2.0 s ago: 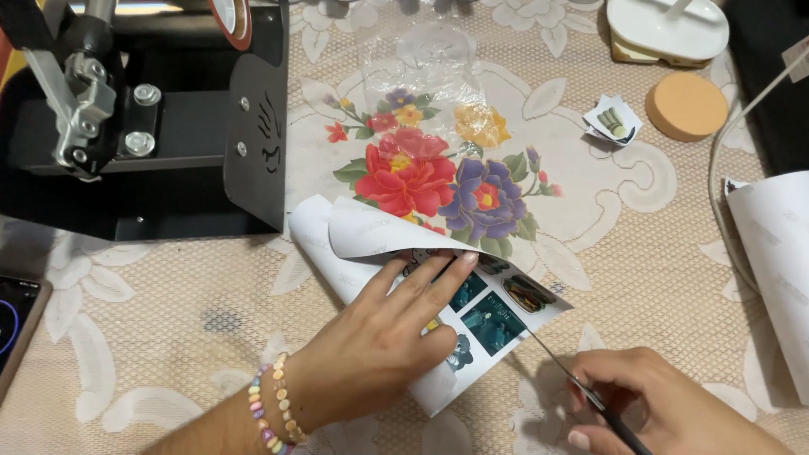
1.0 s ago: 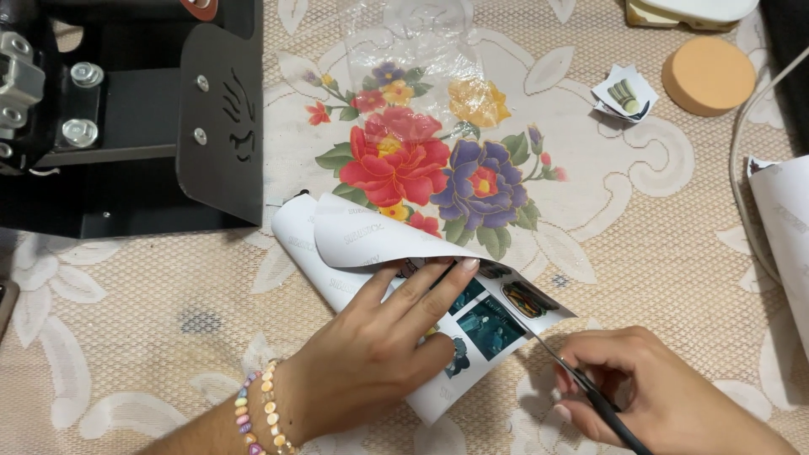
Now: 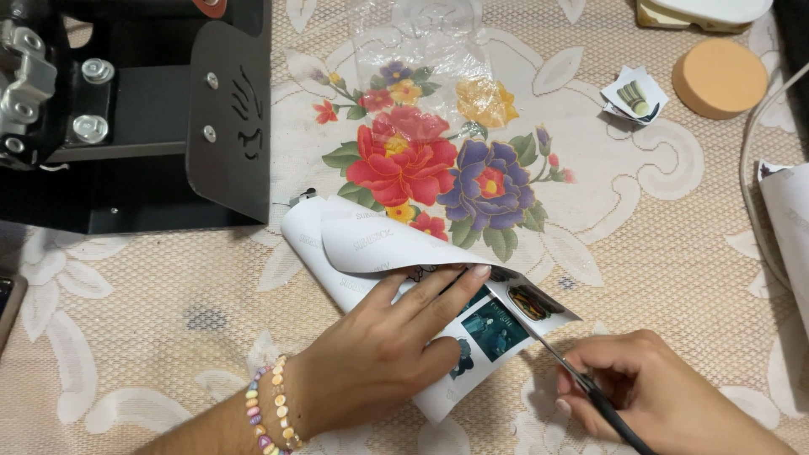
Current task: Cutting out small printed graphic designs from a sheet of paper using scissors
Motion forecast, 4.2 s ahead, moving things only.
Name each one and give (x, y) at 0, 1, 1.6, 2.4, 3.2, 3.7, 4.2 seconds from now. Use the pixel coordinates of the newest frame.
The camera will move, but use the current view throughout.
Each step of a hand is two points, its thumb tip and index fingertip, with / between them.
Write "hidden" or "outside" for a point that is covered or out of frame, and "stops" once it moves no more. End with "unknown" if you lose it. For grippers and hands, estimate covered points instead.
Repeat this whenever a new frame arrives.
black-handled scissors: (582, 379) (561, 364) (560, 359) (637, 414) outside outside outside
printed sticker sheet: (425, 303) (428, 312) (415, 292) (447, 329) (472, 436) (460, 444) (448, 440)
left hand: (452, 341)/(427, 356) (455, 354)/(433, 365) (425, 327)/(400, 324) (405, 283)/(436, 231) (409, 374)/(472, 321) (402, 378)/(467, 344) (393, 377)/(463, 341)
right hand: (556, 398)/(572, 407) (539, 385)/(541, 388) (537, 371)/(545, 390) (578, 409)/(606, 427) outside outside outside

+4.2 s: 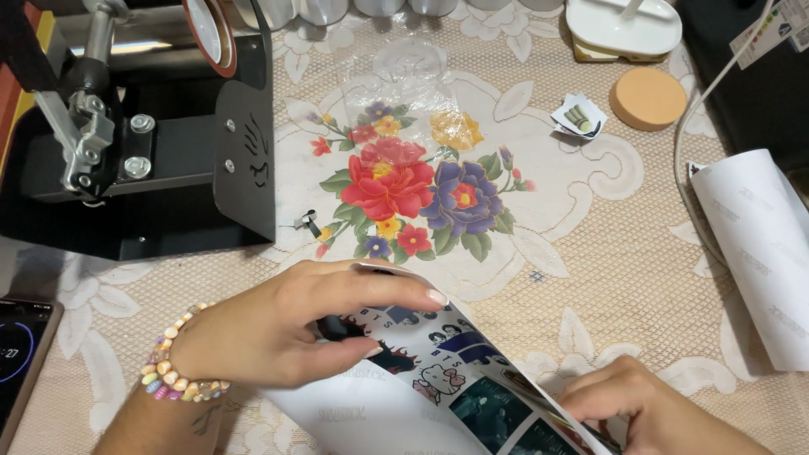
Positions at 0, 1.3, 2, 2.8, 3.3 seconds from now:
printed sticker sheet: (423, 379) (420, 381) (422, 384) (424, 390) (426, 402)
left hand: (380, 338)/(430, 302) (377, 346)/(433, 309) (381, 349)/(434, 306) (382, 355)/(432, 309) (379, 365)/(433, 319)
right hand: outside/(540, 452) (552, 447)/(552, 454) (557, 449)/(539, 451) (560, 454)/(544, 452) outside/(550, 451)

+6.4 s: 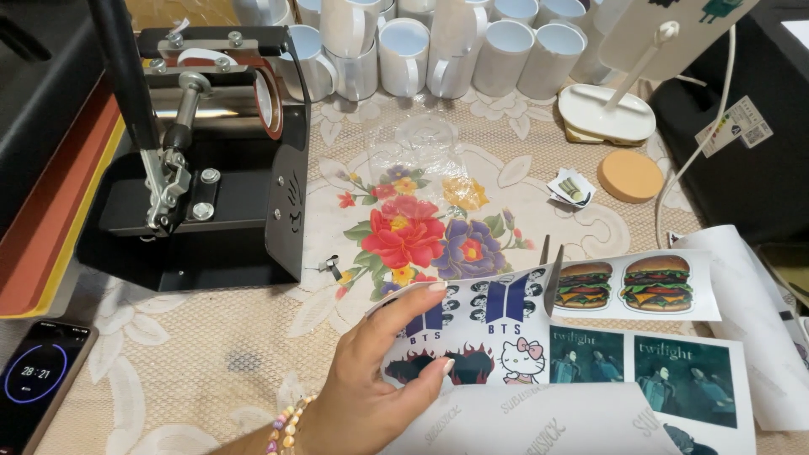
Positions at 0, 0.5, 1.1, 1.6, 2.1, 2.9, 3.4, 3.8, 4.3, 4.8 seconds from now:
black-handled scissors: hidden (539, 270) (566, 273) (561, 305) (541, 283) (592, 272) (571, 270) (577, 277) (592, 287) (657, 360)
printed sticker sheet: (531, 379) (526, 369) (469, 388) (465, 381) (484, 382) (486, 340) (475, 345) (474, 358) (486, 380) (444, 367)
two-burger paper cutout: (626, 286) (618, 285) (494, 273) stops
left hand: (445, 362)/(435, 293) (440, 352)/(431, 283) (423, 350)/(460, 309) (410, 357)/(433, 313) (423, 384)/(460, 315) (415, 329)/(421, 316) (420, 326)/(436, 289) (412, 327)/(435, 283) (421, 361)/(443, 293) (334, 349)/(376, 308)

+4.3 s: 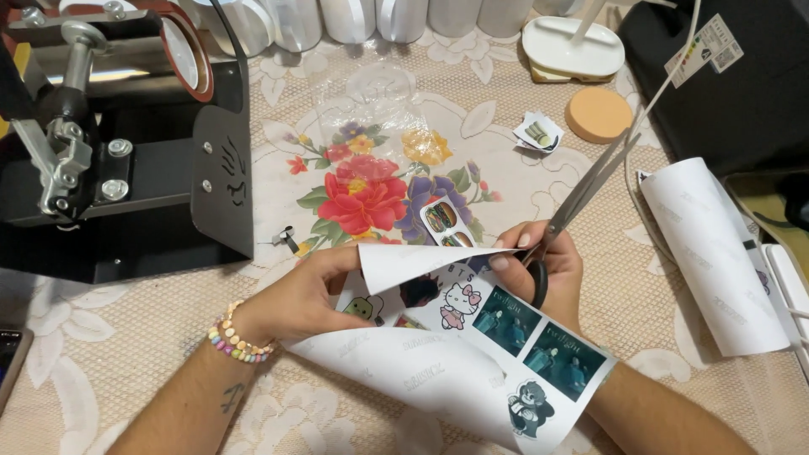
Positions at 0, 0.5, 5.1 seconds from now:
black-handled scissors: (551, 233) (617, 301) (556, 405)
printed sticker sheet: (449, 339) (393, 333) (360, 363)
left hand: (380, 327)/(401, 255) (274, 325)/(309, 278) (246, 391)/(275, 307)
right hand: (493, 259)/(520, 249) (591, 345)/(592, 316) (546, 439)/(566, 441)

